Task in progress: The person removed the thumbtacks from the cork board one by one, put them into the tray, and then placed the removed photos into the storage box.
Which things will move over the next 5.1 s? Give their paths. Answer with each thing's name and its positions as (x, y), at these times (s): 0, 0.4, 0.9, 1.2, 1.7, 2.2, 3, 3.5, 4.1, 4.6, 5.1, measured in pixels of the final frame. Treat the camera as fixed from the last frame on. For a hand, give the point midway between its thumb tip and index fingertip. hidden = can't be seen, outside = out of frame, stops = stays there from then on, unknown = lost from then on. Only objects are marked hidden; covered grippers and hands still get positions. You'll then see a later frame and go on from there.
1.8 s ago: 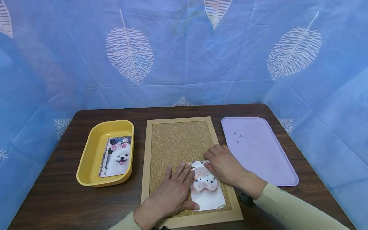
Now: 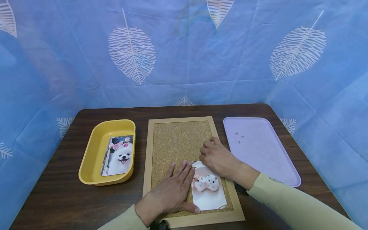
right hand: (208, 160) (208, 160) (208, 161) (207, 161) (208, 161) (209, 161) (209, 160) (209, 160) (208, 160) (207, 160) (217, 151)

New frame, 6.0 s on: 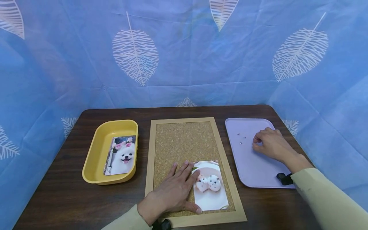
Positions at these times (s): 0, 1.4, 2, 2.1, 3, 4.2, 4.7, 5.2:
right hand: (259, 145) (245, 146) (225, 166) (222, 169) (219, 176) stops

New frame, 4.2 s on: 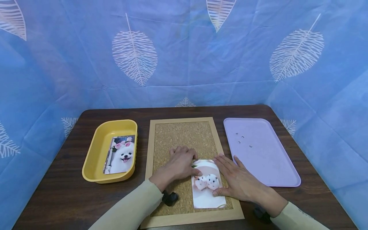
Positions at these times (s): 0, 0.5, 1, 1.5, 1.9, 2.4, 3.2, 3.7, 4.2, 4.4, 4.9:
photo of two white hamsters: (208, 183) (208, 183) (208, 183) (207, 181) (205, 178) (195, 163) (166, 149) (125, 139) (110, 140) (110, 142) (113, 146)
left hand: (204, 167) (202, 165) (203, 170) (202, 171) (200, 168) (189, 153) (160, 137) (121, 127) (106, 130) (106, 132) (111, 135)

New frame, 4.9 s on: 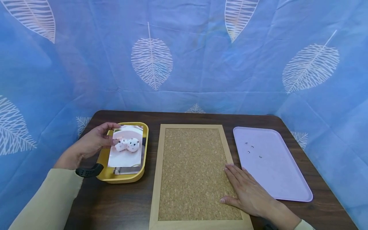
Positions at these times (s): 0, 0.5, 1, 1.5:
photo of two white hamsters: (126, 146) (127, 149) (130, 154) (130, 155)
left hand: (124, 135) (126, 138) (130, 142) (131, 144)

